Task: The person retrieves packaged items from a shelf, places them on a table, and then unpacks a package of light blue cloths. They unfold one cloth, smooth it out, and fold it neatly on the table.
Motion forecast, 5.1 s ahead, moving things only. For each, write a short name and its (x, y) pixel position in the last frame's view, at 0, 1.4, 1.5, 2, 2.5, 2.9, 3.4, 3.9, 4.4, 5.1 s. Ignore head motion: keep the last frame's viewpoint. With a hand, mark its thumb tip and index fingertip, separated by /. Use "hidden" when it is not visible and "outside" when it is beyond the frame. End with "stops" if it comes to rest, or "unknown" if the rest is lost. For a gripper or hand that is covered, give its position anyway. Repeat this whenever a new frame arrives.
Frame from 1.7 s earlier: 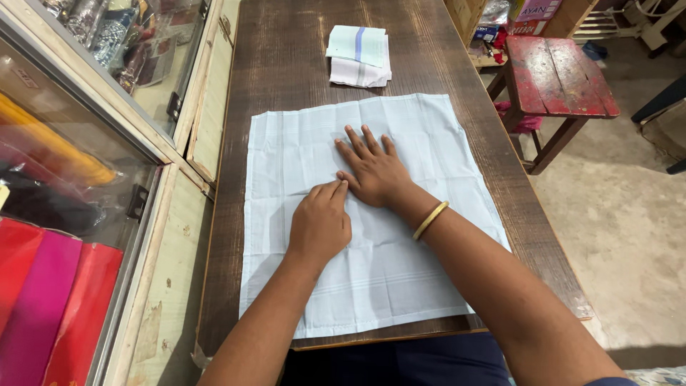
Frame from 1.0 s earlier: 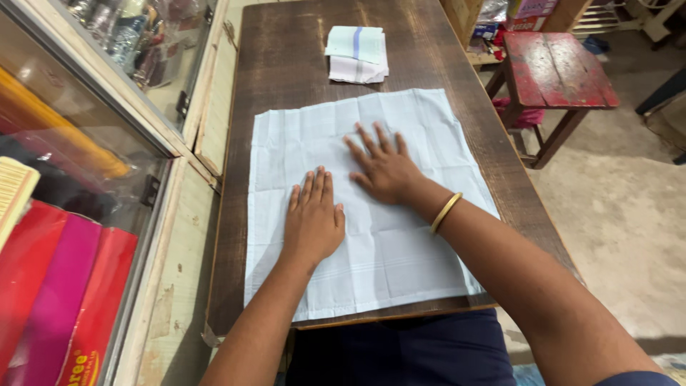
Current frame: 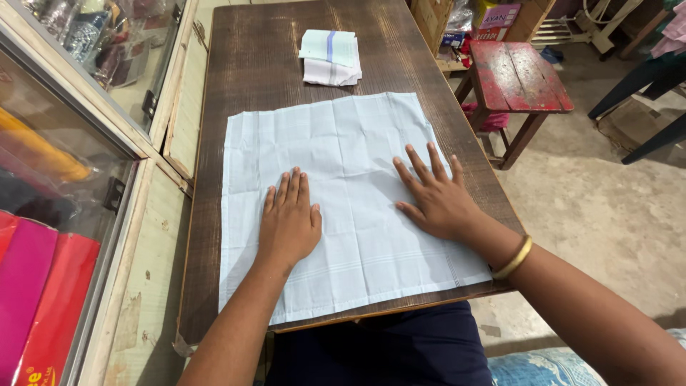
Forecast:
light blue handkerchief: (343, 198) (343, 198) (343, 198) (344, 198) (340, 207) (333, 191) outside (350, 150) (358, 193) (352, 166)
left hand: (314, 206)/(300, 175) (278, 186)/(284, 165) (263, 157)/(257, 130) (243, 124)/(243, 108) (243, 138)/(239, 126) (220, 99)/(214, 90) outside (229, 246)/(232, 236) (222, 299)/(246, 282) (325, 214)/(314, 179)
right hand: (396, 204)/(396, 159) (429, 128)/(445, 107) (423, 120)/(437, 101) (408, 122)/(405, 78) (401, 120)/(406, 106) (413, 97)/(415, 88) outside (480, 197)/(481, 187) (500, 246)/(484, 235) (378, 215)/(378, 177)

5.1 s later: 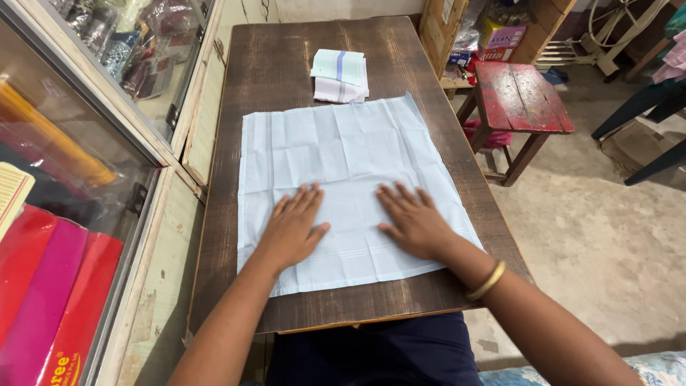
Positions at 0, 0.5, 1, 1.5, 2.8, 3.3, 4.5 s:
left hand: (329, 222)/(320, 189) (304, 221)/(286, 187) (302, 222)/(285, 189) (303, 222)/(285, 189) (304, 194)/(281, 163) (311, 194)/(296, 159) (297, 170)/(284, 140)
right hand: (379, 225)/(380, 189) (421, 226)/(428, 191) (421, 227)/(427, 193) (421, 226)/(428, 191) (408, 179)/(418, 149) (400, 183)/(416, 142) (421, 136)/(432, 114)

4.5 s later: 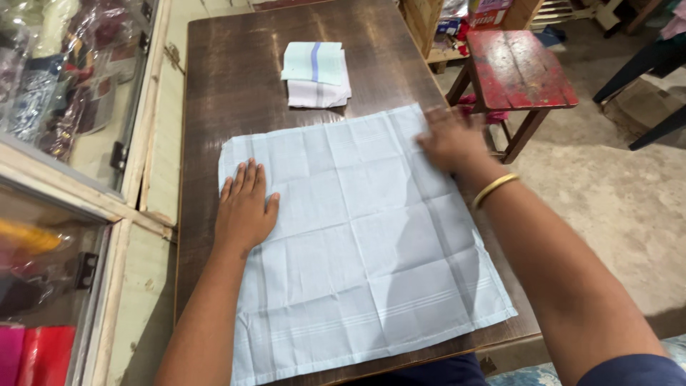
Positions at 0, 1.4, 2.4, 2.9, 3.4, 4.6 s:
left hand: (279, 190)/(260, 157) (277, 180)/(250, 151) (266, 301)/(236, 263) (264, 309)/(230, 268) (264, 310)/(233, 271) (253, 356)/(237, 317)
right hand: (414, 134)/(425, 106) (375, 143)/(372, 115) (376, 140)/(373, 113) (281, 255)/(257, 219) (285, 221)/(272, 186) (262, 276)/(245, 235)

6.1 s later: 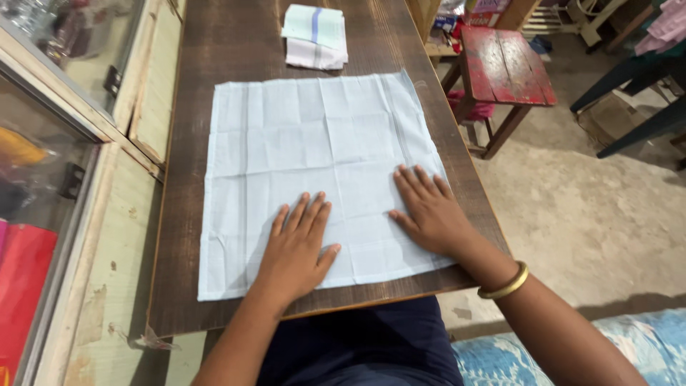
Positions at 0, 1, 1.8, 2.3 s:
right hand: (390, 211)/(397, 172) (286, 166)/(277, 140) (296, 170)/(286, 145) (362, 147)/(358, 120)

